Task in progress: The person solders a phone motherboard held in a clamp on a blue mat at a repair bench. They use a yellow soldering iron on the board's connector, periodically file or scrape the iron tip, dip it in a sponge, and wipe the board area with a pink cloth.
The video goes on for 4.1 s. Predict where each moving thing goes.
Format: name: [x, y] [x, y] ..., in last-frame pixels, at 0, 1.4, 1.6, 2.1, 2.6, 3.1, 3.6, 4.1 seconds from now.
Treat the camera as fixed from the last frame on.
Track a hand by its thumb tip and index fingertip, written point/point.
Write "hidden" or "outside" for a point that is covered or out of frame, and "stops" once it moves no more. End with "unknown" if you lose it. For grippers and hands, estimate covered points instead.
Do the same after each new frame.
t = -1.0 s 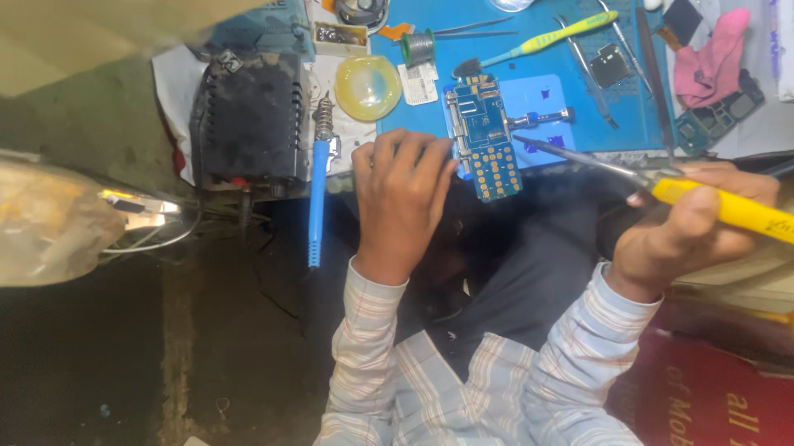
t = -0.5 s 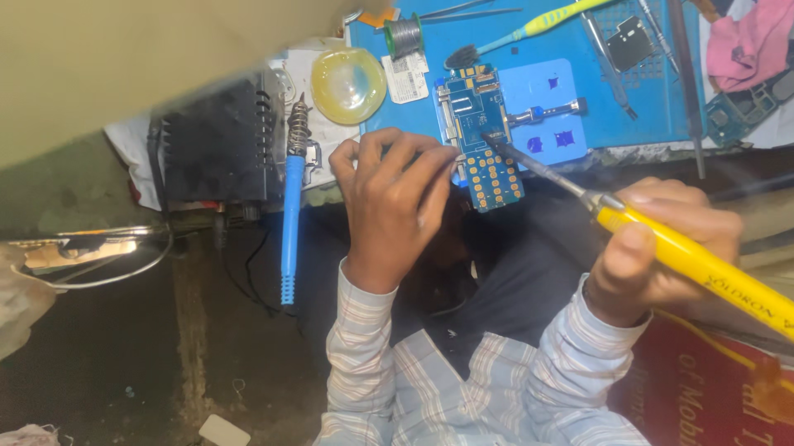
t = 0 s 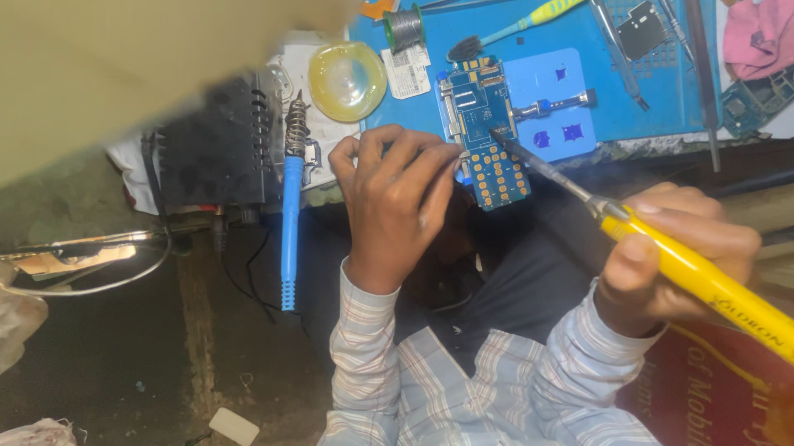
yellow soldering iron: [638, 232] [646, 228] [640, 235] [646, 229] [684, 235] [704, 218] [738, 223] [618, 221]
blue clamp holder with phone motherboard: [512, 115] [512, 115] [512, 115] [512, 115] [512, 115] [513, 122] [511, 117] [530, 126]
left hand: [455, 167]/[455, 153] [454, 166]/[454, 152] [453, 166]/[454, 152] [453, 166]/[453, 152] [458, 173]/[458, 157] [482, 218]/[454, 136] [469, 183]/[456, 152] [505, 200]/[488, 174]
right hand: [636, 246]/[676, 210] [647, 240]/[689, 210] [636, 246]/[675, 216] [649, 241]/[689, 211] [709, 266]/[741, 223] [743, 244]/[757, 201] [761, 270]/[769, 215] [603, 235]/[653, 202]

